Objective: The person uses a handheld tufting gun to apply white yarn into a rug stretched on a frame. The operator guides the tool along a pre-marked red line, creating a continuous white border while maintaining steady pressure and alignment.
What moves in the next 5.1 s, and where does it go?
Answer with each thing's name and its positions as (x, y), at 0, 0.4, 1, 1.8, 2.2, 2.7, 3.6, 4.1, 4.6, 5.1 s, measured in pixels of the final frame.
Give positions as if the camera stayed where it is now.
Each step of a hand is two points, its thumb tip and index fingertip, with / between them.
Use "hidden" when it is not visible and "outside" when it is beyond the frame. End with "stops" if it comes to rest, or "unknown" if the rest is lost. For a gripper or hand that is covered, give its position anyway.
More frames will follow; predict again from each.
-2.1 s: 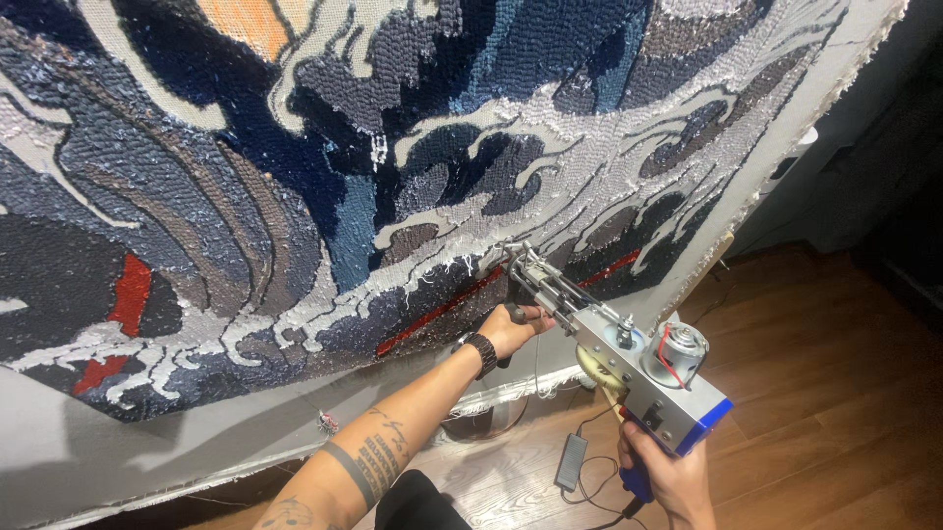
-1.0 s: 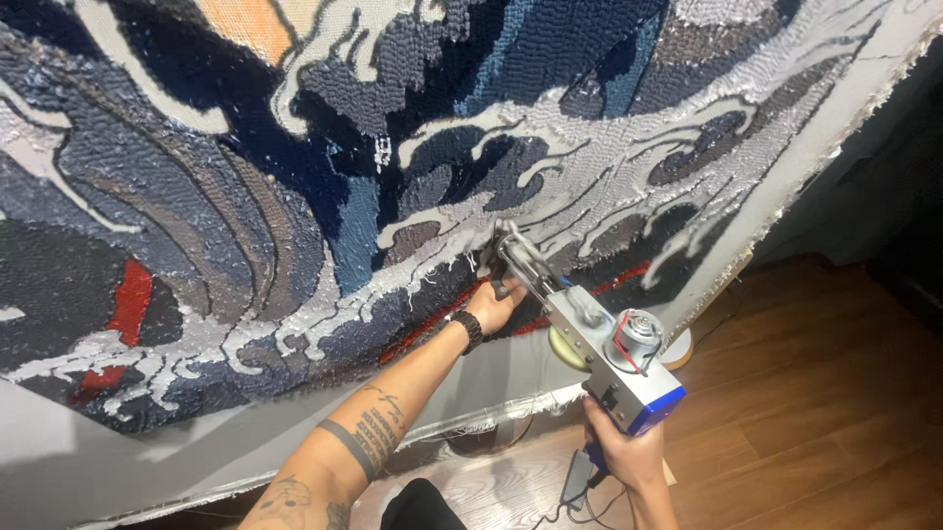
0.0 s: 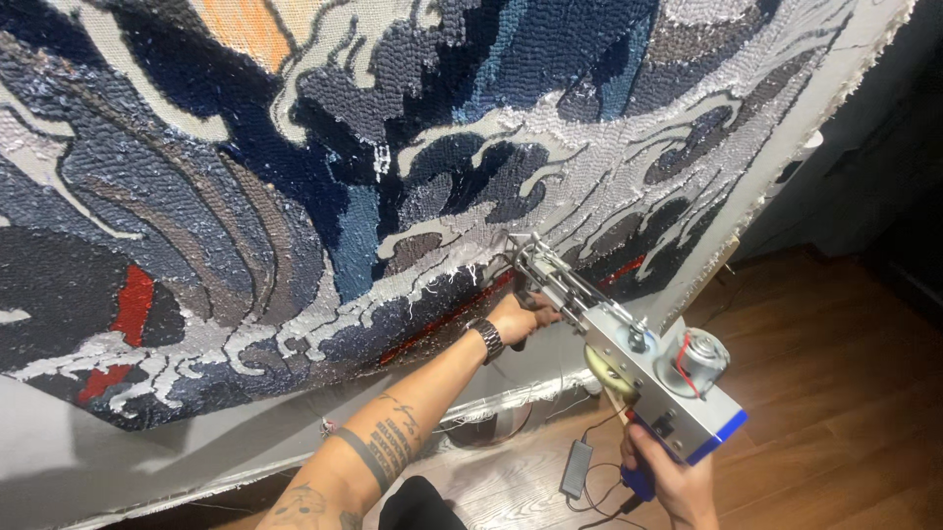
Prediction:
silver and blue tufting gun: (635, 362) (659, 380) (635, 368) (626, 360) (601, 325) (589, 318) (613, 340) (665, 384) (640, 374) (632, 366)
left hand: (548, 322)/(538, 315) (579, 322)/(572, 321) (542, 330)/(560, 314) (544, 314)/(548, 307) (525, 293)/(524, 280) (512, 283)/(522, 271) (542, 295)/(542, 301) (572, 316)/(572, 316) (555, 319)/(553, 321) (549, 320)/(546, 316)
right hand: (633, 429)/(637, 425) (656, 443)/(657, 435) (637, 438)/(638, 434) (627, 424)/(629, 421) (597, 389)/(603, 382) (581, 379)/(585, 378) (613, 404)/(616, 395) (660, 446)/(659, 444) (643, 445)/(649, 441) (638, 438)/(642, 433)

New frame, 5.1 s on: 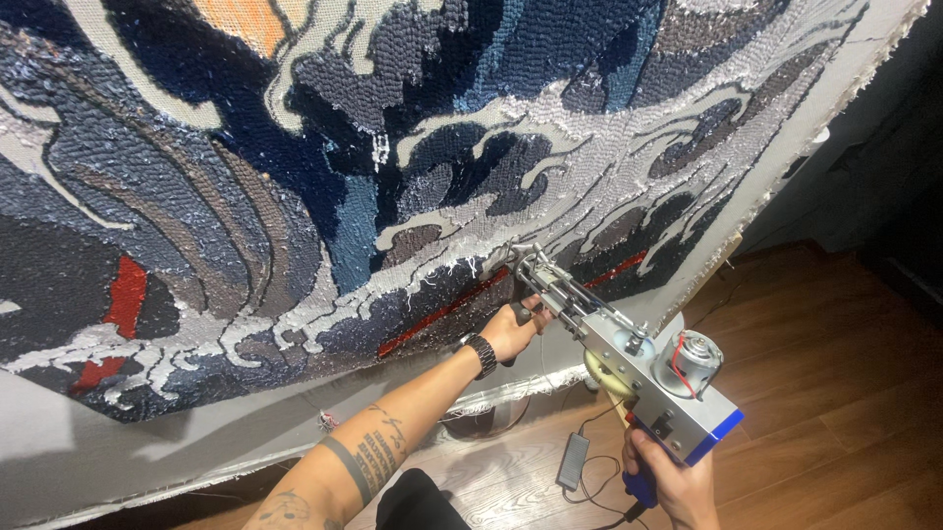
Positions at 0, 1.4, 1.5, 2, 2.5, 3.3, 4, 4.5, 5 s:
silver and blue tufting gun: (631, 361) (600, 323) (604, 326) (621, 346) (651, 371) (673, 392) (637, 369) (621, 349) (595, 325)
left hand: (549, 314)/(546, 309) (530, 269)/(522, 257) (518, 278)/(528, 265) (519, 274)/(524, 269) (558, 316)/(555, 317) (571, 333)/(565, 342) (552, 320)/(545, 314) (539, 307)/(540, 302) (517, 281)/(519, 264)
right hand: (635, 432)/(640, 427) (596, 388)/(602, 387) (599, 392)/(606, 386) (626, 416)/(626, 402) (656, 448)/(646, 431) (674, 465)/(662, 438) (644, 443)/(642, 432) (626, 417)/(622, 410) (586, 384)/(592, 382)

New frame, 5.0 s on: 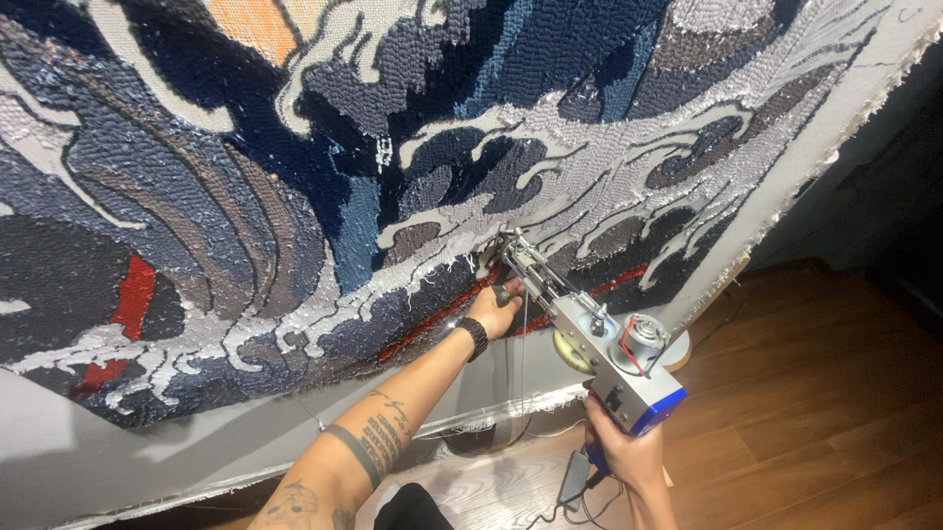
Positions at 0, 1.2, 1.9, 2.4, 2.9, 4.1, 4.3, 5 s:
silver and blue tufting gun: (597, 343) (616, 353) (652, 385) (639, 385) (631, 376) (601, 333) (603, 332) (645, 378)
left hand: (518, 298)/(521, 281) (542, 305)/(530, 304) (573, 331)/(569, 334) (564, 340)/(564, 340) (556, 332)/(551, 331) (523, 291)/(526, 283) (525, 287)/(526, 282) (565, 326)/(568, 327)
right hand: (587, 403)/(593, 401) (618, 417)/(619, 405) (655, 459)/(651, 449) (642, 456)/(648, 453) (634, 442)/(638, 442) (595, 396)/(595, 393) (599, 398)/(601, 400) (654, 455)/(647, 440)

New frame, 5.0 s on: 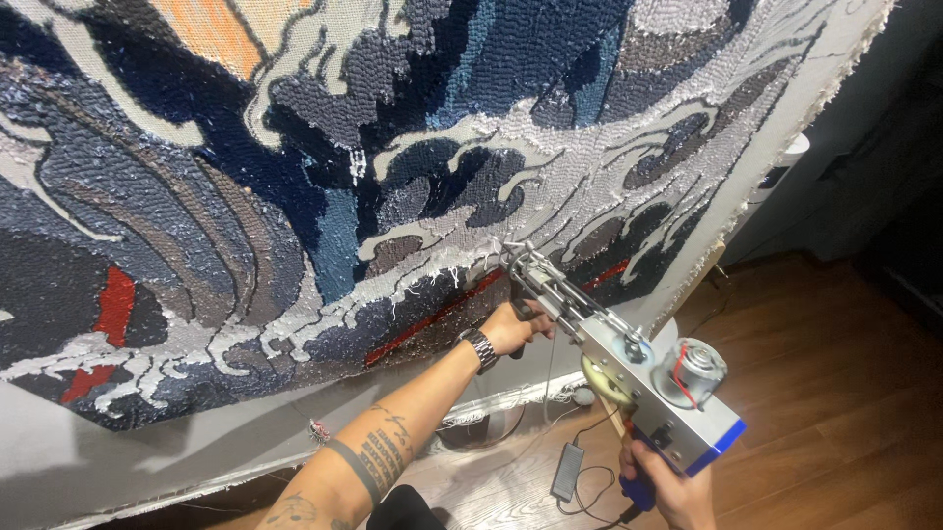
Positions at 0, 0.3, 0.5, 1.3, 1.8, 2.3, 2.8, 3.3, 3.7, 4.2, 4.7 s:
silver and blue tufting gun: (628, 368) (649, 381) (650, 381) (619, 368) (595, 339) (584, 332) (585, 323) (591, 339) (626, 377) (623, 373) (610, 369)
left hand: (551, 319)/(554, 320) (567, 325)/(564, 324) (566, 326)/(560, 332) (542, 329)/(540, 322) (525, 302)/(526, 300) (513, 291)/(514, 286) (511, 280)/(512, 275) (518, 292)/(521, 293) (546, 317)/(548, 329) (545, 331)/(531, 338) (535, 335)/(521, 345)
right hand: (636, 443)/(629, 429) (652, 452)/(643, 440) (652, 453)/(640, 440) (626, 439)/(621, 430) (596, 404)/(592, 402) (579, 391)/(581, 391) (579, 387)/(579, 387) (587, 401)/(590, 398) (625, 442)/(621, 433) (622, 442)/(621, 436) (614, 434)/(614, 434)

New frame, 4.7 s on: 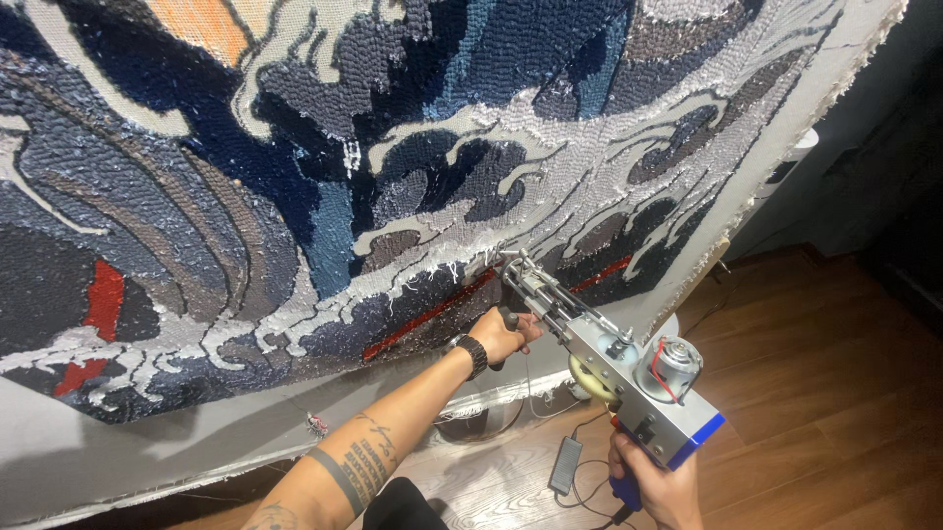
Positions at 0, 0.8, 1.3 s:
silver and blue tufting gun: (614, 368) (581, 324) (584, 321)
left hand: (539, 332)/(524, 342) (510, 280)/(511, 277) (512, 272)/(510, 266)
right hand: (619, 435)/(618, 434) (576, 383)/(577, 387) (578, 383)/(578, 379)

